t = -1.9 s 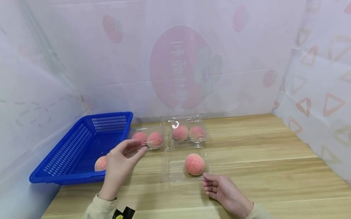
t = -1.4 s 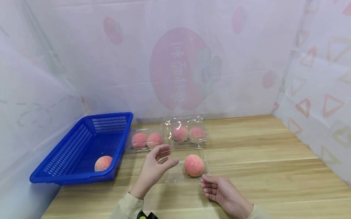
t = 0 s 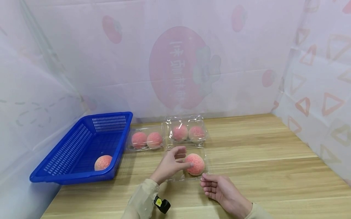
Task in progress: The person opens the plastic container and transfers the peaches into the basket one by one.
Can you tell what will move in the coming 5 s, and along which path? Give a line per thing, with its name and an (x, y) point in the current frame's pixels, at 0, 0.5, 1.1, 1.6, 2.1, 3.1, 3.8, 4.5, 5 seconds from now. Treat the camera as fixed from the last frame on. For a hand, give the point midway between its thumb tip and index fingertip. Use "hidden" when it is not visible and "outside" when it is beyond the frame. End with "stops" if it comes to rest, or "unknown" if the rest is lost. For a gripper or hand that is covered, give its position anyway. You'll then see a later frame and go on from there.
left hand: (185, 156) (190, 161) (191, 163) stops

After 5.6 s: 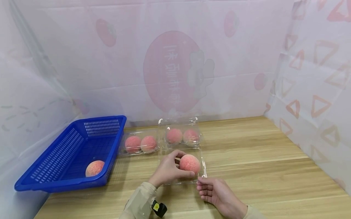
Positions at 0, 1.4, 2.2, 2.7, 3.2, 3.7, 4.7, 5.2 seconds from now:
pink and yellow peach: (189, 165) (178, 149) (152, 149) (121, 146) (101, 150) (96, 154) (94, 158) (94, 158)
left hand: (186, 164) (172, 148) (145, 147) (113, 143) (95, 148) (92, 152) (90, 155) (90, 156)

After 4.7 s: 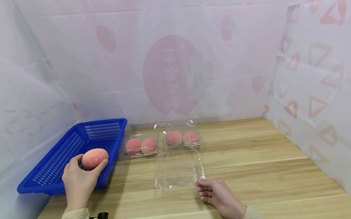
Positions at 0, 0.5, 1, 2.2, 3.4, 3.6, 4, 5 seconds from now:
pink and yellow peach: (95, 159) (95, 159) (96, 159) (83, 144) stops
left hand: (91, 158) (91, 158) (90, 155) (93, 153) (110, 150) (130, 155) (146, 164) (152, 172)

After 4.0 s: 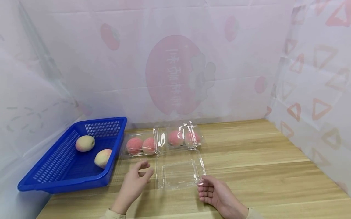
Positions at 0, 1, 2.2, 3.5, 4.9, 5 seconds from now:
clear plastic clamshell container: (180, 168) (179, 169) (181, 168) (195, 169) (232, 147) (234, 146)
left hand: (147, 164) (153, 172) (156, 171) (169, 167) (210, 145) (212, 146)
right hand: (195, 179) (195, 180) (198, 179) (214, 177) (248, 151) (250, 150)

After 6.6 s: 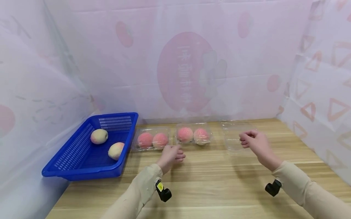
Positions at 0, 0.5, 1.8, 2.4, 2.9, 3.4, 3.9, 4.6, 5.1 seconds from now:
clear plastic container with two peaches: (194, 135) (194, 135) (194, 136) (196, 138) (198, 140) (198, 146) (199, 157) (198, 164) (198, 163)
left hand: (177, 147) (170, 144) (174, 141) (177, 145) (177, 149) (174, 155) (176, 168) (175, 175) (175, 176)
right hand: (235, 134) (213, 137) (205, 141) (210, 140) (213, 145) (216, 149) (219, 161) (217, 167) (216, 167)

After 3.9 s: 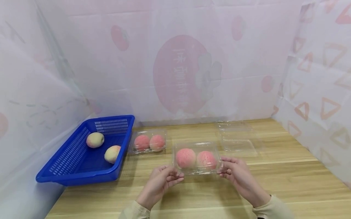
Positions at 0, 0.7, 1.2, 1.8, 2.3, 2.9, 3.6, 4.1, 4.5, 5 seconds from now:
left hand: (173, 170) (172, 177) (173, 178) (173, 176) (172, 176) (178, 165) (193, 171) (192, 169) (190, 169) (189, 169)
right hand: (216, 161) (214, 168) (213, 168) (213, 168) (213, 168) (205, 181) (198, 176) (196, 175) stops

